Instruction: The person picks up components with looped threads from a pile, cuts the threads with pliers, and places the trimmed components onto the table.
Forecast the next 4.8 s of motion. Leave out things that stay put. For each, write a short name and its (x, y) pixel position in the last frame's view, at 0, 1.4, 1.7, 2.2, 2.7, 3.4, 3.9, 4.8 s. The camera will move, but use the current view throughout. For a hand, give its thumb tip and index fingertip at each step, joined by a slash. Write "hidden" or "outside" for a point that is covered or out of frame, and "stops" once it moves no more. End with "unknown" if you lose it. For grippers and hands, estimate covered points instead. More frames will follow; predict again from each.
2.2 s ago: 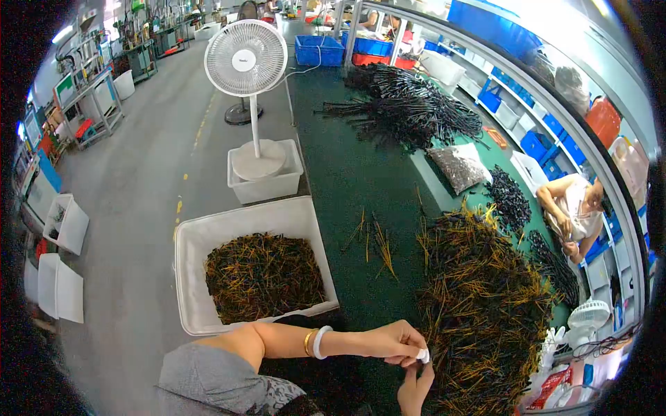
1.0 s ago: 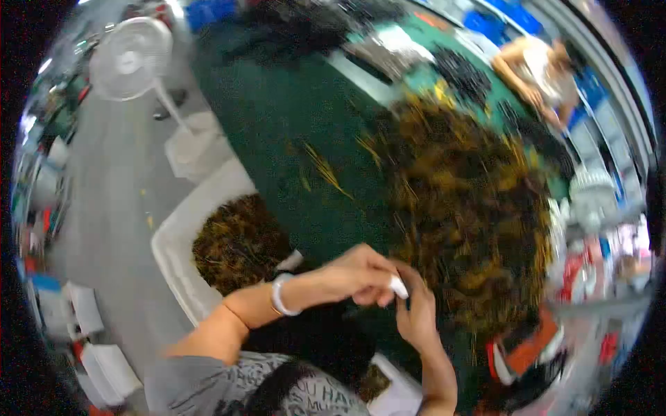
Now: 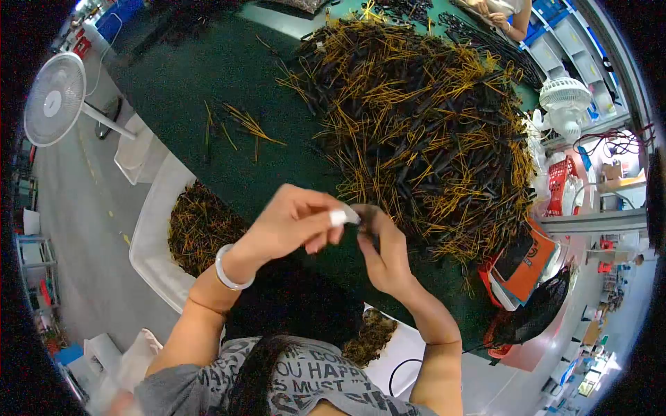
small cutting pliers: (366, 225) (369, 227) (365, 229) (355, 240) (357, 235) (369, 243) (363, 247) (371, 226)
black component with yellow thread loop: hidden (326, 229) (328, 233) (327, 235) (329, 241) (324, 274) (310, 285) hidden
left hand: (336, 210)/(345, 216) (320, 188)/(326, 182) (333, 192)/(340, 187) (317, 176)/(331, 189) (327, 189)/(343, 195) (347, 235)/(357, 241) (342, 240)/(349, 253) (310, 162)/(319, 147)
right hand: (365, 236)/(357, 215) (340, 244)/(339, 229) (332, 250)/(336, 229) (326, 256)/(319, 242) (327, 261)/(316, 245) (354, 246)/(349, 211) (355, 253)/(347, 222) (363, 233)/(350, 217)

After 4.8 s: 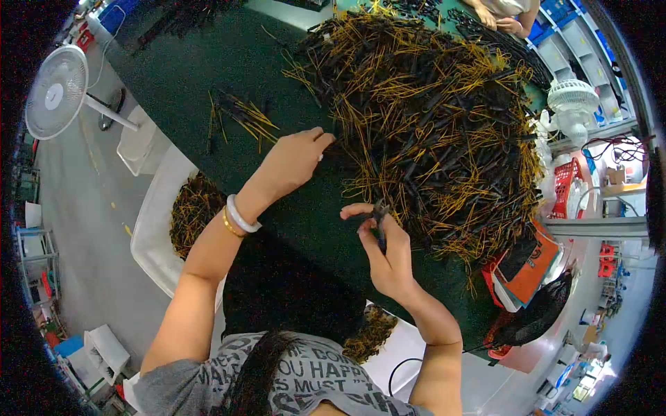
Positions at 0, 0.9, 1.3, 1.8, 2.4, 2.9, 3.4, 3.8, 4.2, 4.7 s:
small cutting pliers: (377, 220) (359, 227) (356, 229) (369, 230) (368, 247) (377, 220) (371, 222) (368, 220) (378, 205) (369, 217)
black component with yellow thread loop: hidden (332, 237) (330, 239) (325, 256) (319, 279) hidden hidden hidden hidden hidden
black component with yellow thread loop: hidden hidden hidden hidden hidden hidden hidden (344, 113) (340, 159) (345, 213)
left hand: (314, 154)/(324, 139) (328, 188)/(345, 182) (320, 186)/(334, 190) (343, 209)/(356, 212) (346, 233)/(356, 246) (296, 162)/(302, 151) (341, 101)/(341, 84) (330, 106)/(344, 94) (320, 142)/(325, 131) (337, 185)/(346, 188)
right hand: (368, 228)/(355, 212) (333, 251)/(325, 233) (330, 257)/(320, 242) (347, 239)/(341, 224) (357, 248)/(351, 218) (364, 228)/(352, 210) (360, 231)/(348, 216) (359, 231)/(344, 218) (363, 218)/(355, 197) (342, 236)/(346, 222)

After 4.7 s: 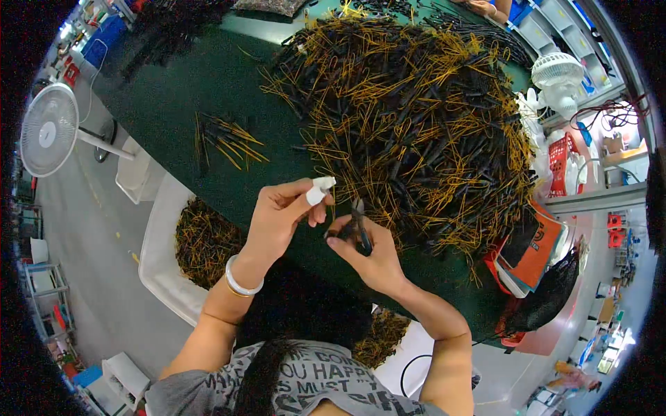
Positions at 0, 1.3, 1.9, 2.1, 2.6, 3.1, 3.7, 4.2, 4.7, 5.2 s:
small cutting pliers: (357, 220) (341, 239) (358, 246) (356, 247) (358, 235) (358, 227) (364, 233) (351, 233) (352, 232) (369, 227)
black component with yellow thread loop: (332, 219) (314, 246) (307, 269) (305, 277) hidden hidden hidden hidden hidden hidden
black component with yellow thread loop: hidden hidden hidden hidden hidden (321, 158) (331, 210) (319, 235) (321, 243) (314, 259)
left hand: (319, 194)/(329, 195) (301, 193)/(317, 196) (334, 234)/(344, 242) (329, 236)/(336, 250) (317, 219)/(322, 223) (309, 154)/(309, 138) (319, 188)/(326, 178) (306, 186)/(321, 194) (309, 192)/(325, 199) (333, 216)/(348, 218)
right hand: (332, 243)/(335, 228) (317, 262)/(305, 251) (345, 247)/(336, 209) (345, 250)/(333, 212) (348, 242)/(336, 222) (347, 238)/(333, 220) (342, 235)/(346, 212) (323, 255)/(315, 245) (323, 258)/(313, 249) (345, 242)/(340, 224)

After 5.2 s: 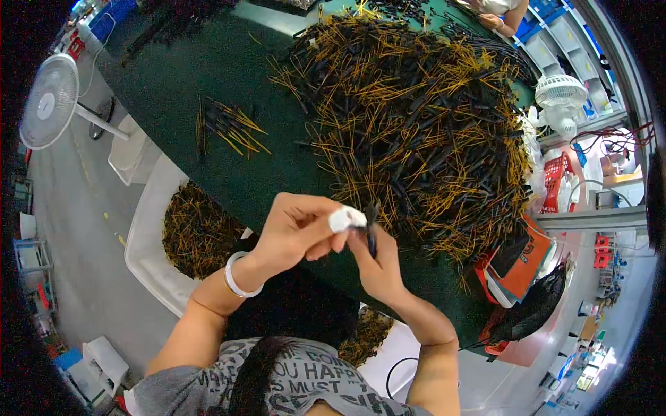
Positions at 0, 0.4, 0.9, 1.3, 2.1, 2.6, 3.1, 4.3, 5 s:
small cutting pliers: (370, 227) (362, 240) (364, 240) (375, 219) (390, 219) (353, 232) (350, 232) (362, 242) (365, 224)
black component with yellow thread loop: (316, 255) (309, 268) (308, 278) (274, 153) hidden hidden hidden hidden hidden
black component with yellow thread loop: hidden hidden hidden hidden (352, 203) (325, 240) (322, 239) (310, 284) hidden
left hand: (339, 213)/(354, 216) (340, 229)/(349, 239) (344, 232)/(352, 244) (277, 155)/(278, 140) (338, 170)/(350, 167) (318, 185)/(337, 191) (318, 182)/(332, 191) (342, 236)/(351, 246) (316, 143)/(316, 126)
right hand: (345, 240)/(341, 222) (351, 245)/(345, 203) (357, 246)/(348, 224) (365, 227)/(351, 207) (357, 226)/(363, 202) (323, 252)/(312, 246) (321, 253)/(312, 247) (353, 247)/(343, 222) (355, 237)/(340, 218)

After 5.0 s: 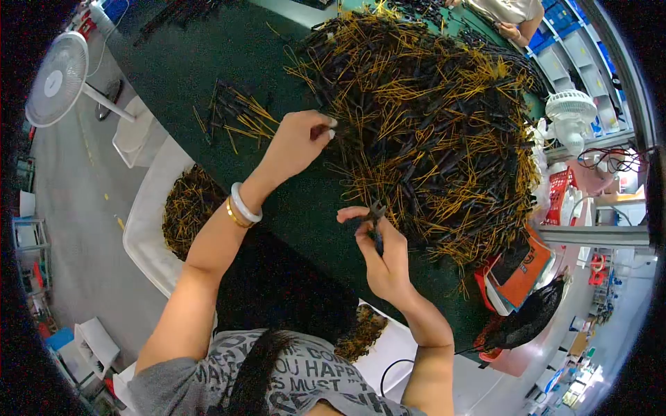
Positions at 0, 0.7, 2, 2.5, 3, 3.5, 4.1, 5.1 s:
small cutting pliers: (375, 222) (375, 213) (379, 233) (367, 239) (392, 226) (394, 215) (393, 220) (357, 234)
black component with yellow thread loop: (339, 131) (339, 166) hidden (315, 274) hidden hidden hidden hidden
black component with yellow thread loop: hidden hidden hidden hidden hidden (349, 167) (345, 197) (327, 236)
left hand: (329, 137)/(330, 120) (328, 148)/(330, 144) (354, 229)/(365, 233) (350, 235)/(355, 248) (300, 177)/(305, 169) (328, 163)/(333, 153) (335, 183)/(344, 177) (328, 181)/(343, 184)
right hand: (364, 234)/(350, 214) (360, 220)/(355, 204) (356, 239)/(352, 217) (359, 245)/(355, 209) (377, 227)/(365, 207) (375, 224)/(370, 200) (358, 227)/(370, 199) (325, 254)/(316, 244)

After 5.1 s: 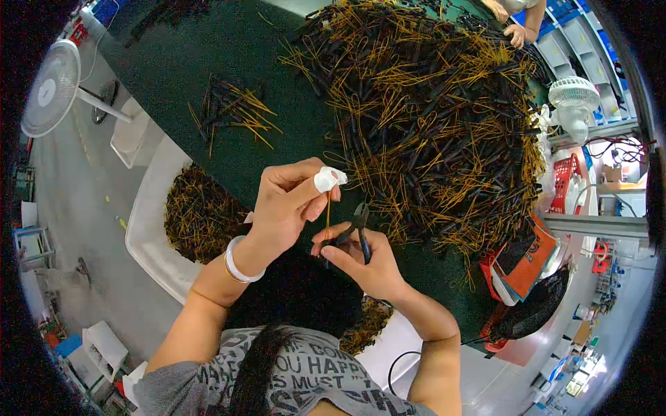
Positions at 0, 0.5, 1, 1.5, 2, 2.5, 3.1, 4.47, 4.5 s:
small cutting pliers: (359, 227) (370, 232) (372, 235) (382, 216) (379, 209) (386, 205) (384, 195) (367, 214) (372, 218)
black component with yellow thread loop: (328, 231) (321, 269) (319, 280) hidden hidden hidden hidden hidden hidden
black component with yellow thread loop: hidden hidden hidden hidden hidden (332, 112) (340, 168) (336, 235) (336, 235)
left hand: (327, 173)/(342, 176) (352, 226)/(359, 235) (351, 230)/(360, 243) (298, 129)/(302, 110) (323, 108)/(330, 101) (322, 112)/(324, 106) (330, 159)/(333, 154) (334, 181)/(353, 185) (340, 192)/(358, 195)
right hand: (326, 249)/(317, 238) (359, 235)/(355, 192) (364, 242)/(357, 216) (372, 223)/(359, 201) (368, 222)/(355, 202) (372, 218)/(362, 197) (364, 204)/(361, 182) (337, 232)/(330, 218) (343, 229)/(338, 214)

